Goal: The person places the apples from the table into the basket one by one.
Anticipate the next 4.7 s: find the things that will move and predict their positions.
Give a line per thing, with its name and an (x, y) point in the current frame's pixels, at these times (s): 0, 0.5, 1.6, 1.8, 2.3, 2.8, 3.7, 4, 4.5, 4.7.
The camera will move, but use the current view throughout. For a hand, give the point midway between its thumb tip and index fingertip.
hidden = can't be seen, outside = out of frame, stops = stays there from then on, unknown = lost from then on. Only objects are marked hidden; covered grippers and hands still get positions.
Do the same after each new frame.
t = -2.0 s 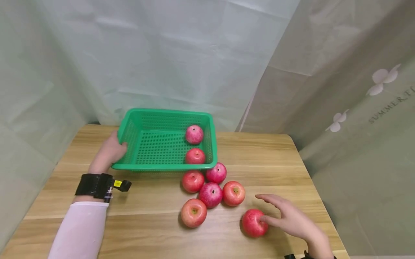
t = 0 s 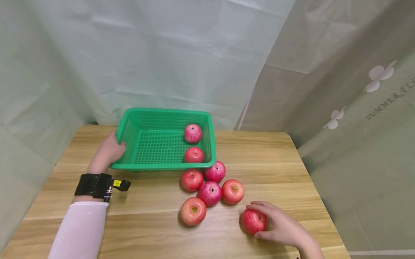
red apple: (254, 221) (254, 221) (254, 221) (254, 222) (253, 222) (254, 221) (261, 210) (264, 201) (259, 187) (255, 182)

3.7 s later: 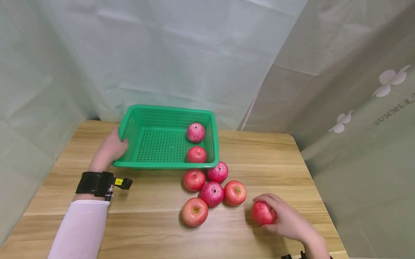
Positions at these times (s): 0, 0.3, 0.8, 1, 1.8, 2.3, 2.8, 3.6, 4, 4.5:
red apple: (264, 213) (267, 204) (262, 190) (258, 184) (247, 171) (242, 166) (235, 161) (222, 151) (211, 143) (200, 140)
right hand: (251, 216) (252, 208) (248, 193) (245, 188) (235, 175) (230, 169) (222, 165) (208, 155) (197, 145) (186, 140)

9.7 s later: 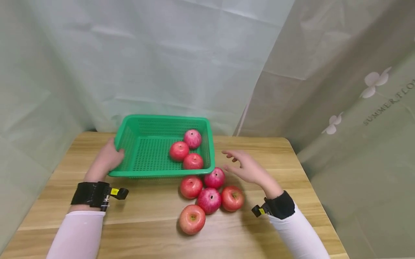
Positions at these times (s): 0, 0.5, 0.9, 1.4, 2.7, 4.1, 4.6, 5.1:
orange-red apple: (232, 199) (232, 199) (232, 199) (231, 199) (230, 198) (238, 199) (242, 194) (246, 189)
right hand: (216, 160) (223, 190) (223, 200) (219, 204) (216, 203) (224, 202) (227, 197) (231, 191)

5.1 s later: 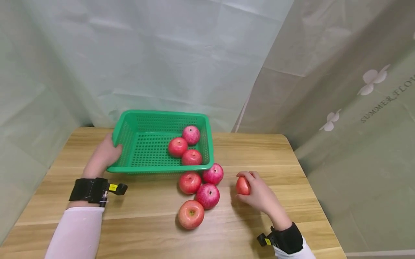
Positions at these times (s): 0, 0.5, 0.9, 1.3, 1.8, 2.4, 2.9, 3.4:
orange-red apple: (244, 186) (245, 179) (244, 173) (240, 165) (230, 151) (214, 141) (205, 137) (189, 128)
right hand: (230, 187) (230, 180) (230, 175) (228, 165) (218, 151) (203, 142) (193, 137) (177, 131)

